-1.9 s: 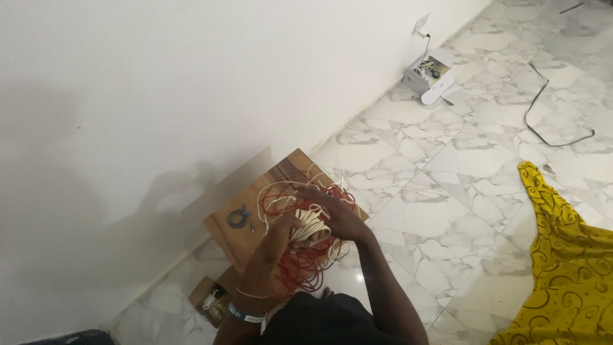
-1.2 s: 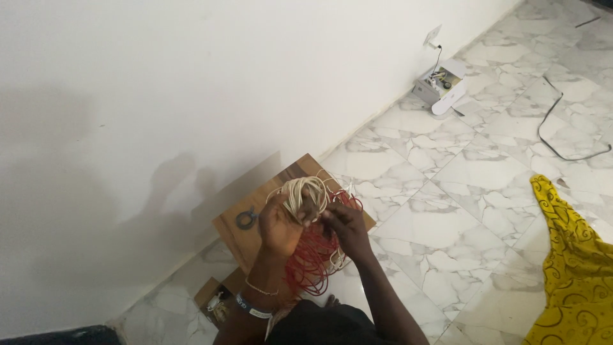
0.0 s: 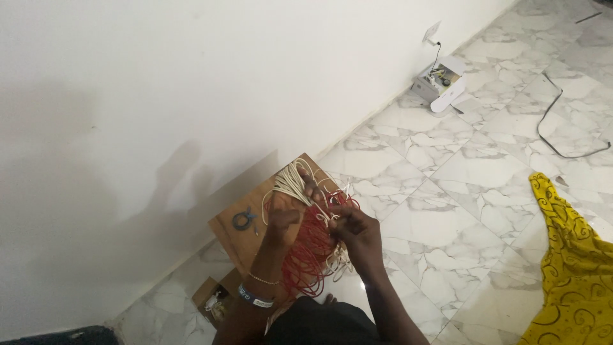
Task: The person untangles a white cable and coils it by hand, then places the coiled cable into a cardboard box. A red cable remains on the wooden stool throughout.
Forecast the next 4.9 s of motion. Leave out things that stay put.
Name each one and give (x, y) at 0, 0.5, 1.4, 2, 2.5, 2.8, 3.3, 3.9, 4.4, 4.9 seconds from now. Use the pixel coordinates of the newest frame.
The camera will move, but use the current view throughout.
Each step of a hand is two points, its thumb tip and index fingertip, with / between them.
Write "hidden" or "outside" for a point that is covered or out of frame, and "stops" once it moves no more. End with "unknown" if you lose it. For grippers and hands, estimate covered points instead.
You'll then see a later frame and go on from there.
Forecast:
white cable: (295, 182) (317, 196) (248, 169) (258, 176) (258, 175) (266, 178) (265, 175) (263, 175) (269, 182) (307, 203)
left hand: (301, 216)/(305, 172) (331, 216)/(333, 202) (271, 179)/(259, 157) (279, 192)/(270, 164) (276, 192)/(272, 168) (283, 190)/(280, 169) (282, 194)/(278, 169) (280, 192)/(276, 168) (285, 194)/(284, 173) (324, 215)/(323, 197)
right hand: (333, 222)/(330, 215) (335, 218)/(329, 210) (370, 213)/(377, 211) (345, 206)/(347, 213) (364, 218)/(363, 210) (366, 212)/(371, 211) (364, 215)/(365, 227) (339, 245)/(336, 237) (360, 227)/(362, 239) (364, 210)/(360, 217)

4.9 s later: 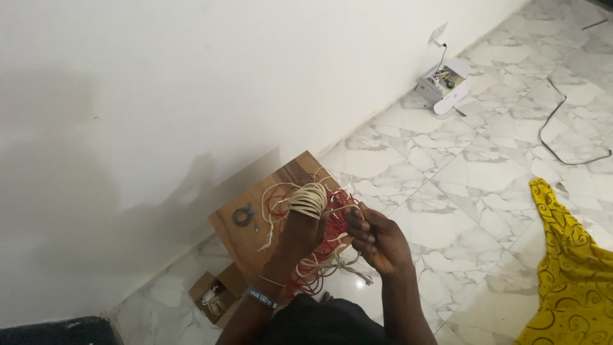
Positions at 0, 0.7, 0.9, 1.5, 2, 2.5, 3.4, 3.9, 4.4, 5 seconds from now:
white cable: (308, 200) (306, 247) (294, 240) (304, 253) (306, 225) (287, 183) (313, 142) (294, 125) (298, 130) (303, 122)
left hand: (326, 213)/(325, 194) (310, 260)/(306, 257) (299, 254)/(298, 250) (297, 251)/(304, 252) (294, 222)/(309, 219) (272, 180)/(289, 185) (295, 145)/(327, 154) (273, 125)/(306, 143) (283, 135)/(310, 144) (307, 132)/(326, 136)
right hand: (366, 209)/(362, 216) (352, 216)/(355, 214) (355, 237)/(354, 235) (337, 251)/(347, 260) (318, 233)/(310, 229) (344, 202)/(353, 202) (360, 157)/(356, 149) (364, 164)/(366, 157) (358, 159)/(363, 154) (335, 188)/(327, 182)

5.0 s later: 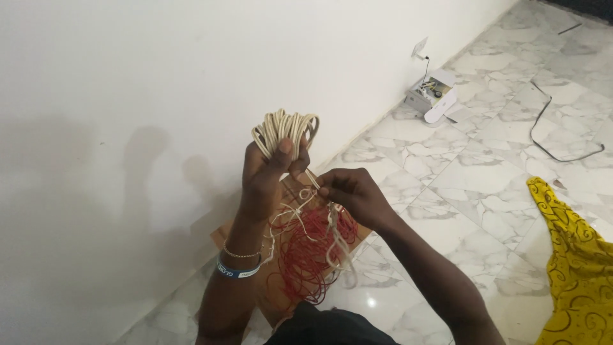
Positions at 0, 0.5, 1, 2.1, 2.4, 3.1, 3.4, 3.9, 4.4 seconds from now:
white cable: (285, 133) (288, 137) (317, 161) (277, 189) (175, 187) (272, 150) (265, 147) (285, 165) (291, 177)
left hand: (287, 140)/(306, 144) (305, 180)/(309, 133) (338, 185)/(336, 162) (292, 204)/(288, 205) (179, 183)/(182, 191) (288, 152)/(277, 161) (285, 154)/(271, 169) (302, 171)/(296, 179) (307, 182)/(302, 188)
right hand: (322, 194)/(315, 189) (335, 196)/(334, 191) (338, 183)/(349, 179) (402, 163)/(394, 172) (461, 146)/(456, 155) (341, 216)/(330, 189) (383, 177)/(392, 176) (399, 179)/(396, 178) (402, 181)/(398, 174)

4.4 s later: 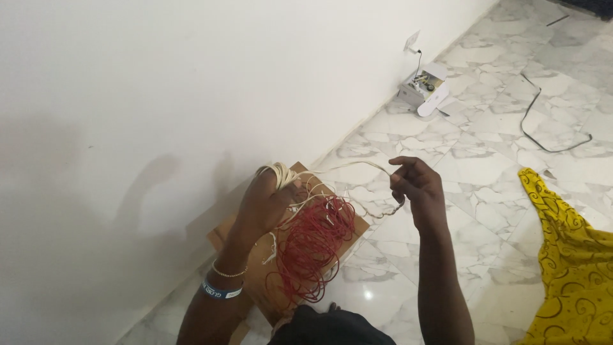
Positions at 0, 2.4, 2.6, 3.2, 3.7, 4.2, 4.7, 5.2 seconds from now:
white cable: (282, 176) (305, 170) (261, 192) (197, 206) (281, 195) (264, 190) (148, 215) (222, 182)
right hand: (393, 178)/(390, 171) (342, 128)/(345, 128) (362, 120)/(367, 122) (298, 154)/(302, 156) (303, 124)/(305, 129) (324, 130)/(331, 135) (370, 154)/(376, 151) (283, 193)/(280, 189)

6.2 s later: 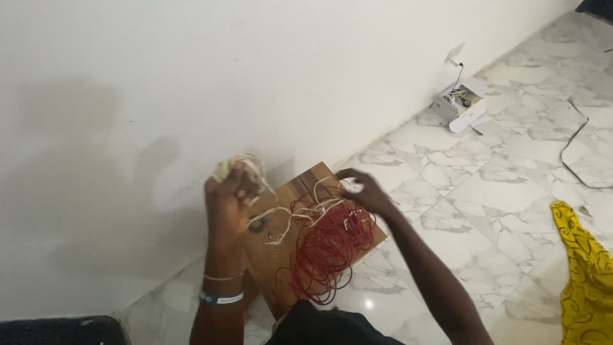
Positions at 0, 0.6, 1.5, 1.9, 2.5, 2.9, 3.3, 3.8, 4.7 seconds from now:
white cable: (239, 175) (96, 196) (244, 167) (286, 208) (282, 188) (286, 191) (304, 215) (334, 256) (294, 197)
left hand: (232, 164)/(235, 176) (60, 197)/(74, 206) (270, 165)/(259, 176) (299, 216)/(281, 218) (297, 193)/(286, 203) (302, 194)/(291, 209) (319, 234)/(313, 223) (335, 281)/(339, 266) (286, 204)/(296, 178)
right hand: (341, 195)/(339, 181) (383, 178)/(380, 187) (355, 222)/(353, 212) (375, 180)/(377, 179) (411, 223)/(411, 237) (407, 202)/(413, 200) (412, 160)/(419, 168) (370, 183)/(382, 188) (337, 238)/(342, 237)

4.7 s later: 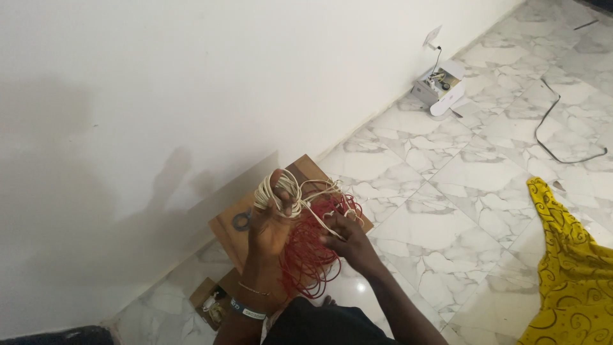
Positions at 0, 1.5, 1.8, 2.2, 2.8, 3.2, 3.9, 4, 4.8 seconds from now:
white cable: (279, 194) (262, 180) (251, 183) (264, 187) (245, 194) (249, 184) (318, 212) (315, 215) (301, 220)
left hand: (271, 202)/(279, 175) (289, 196)/(283, 187) (277, 193)/(265, 175) (287, 197)/(283, 182) (276, 201)/(272, 185) (278, 192)/(276, 177) (329, 228)/(333, 212) (335, 228)/(335, 215) (289, 213)/(289, 227)
right hand: (324, 232)/(330, 231) (344, 227)/(345, 221) (343, 223)/(339, 226) (337, 233)/(337, 245) (343, 207)/(348, 203) (347, 227)/(338, 238) (350, 186)/(349, 198) (344, 189)/(348, 200) (331, 197)/(342, 206)

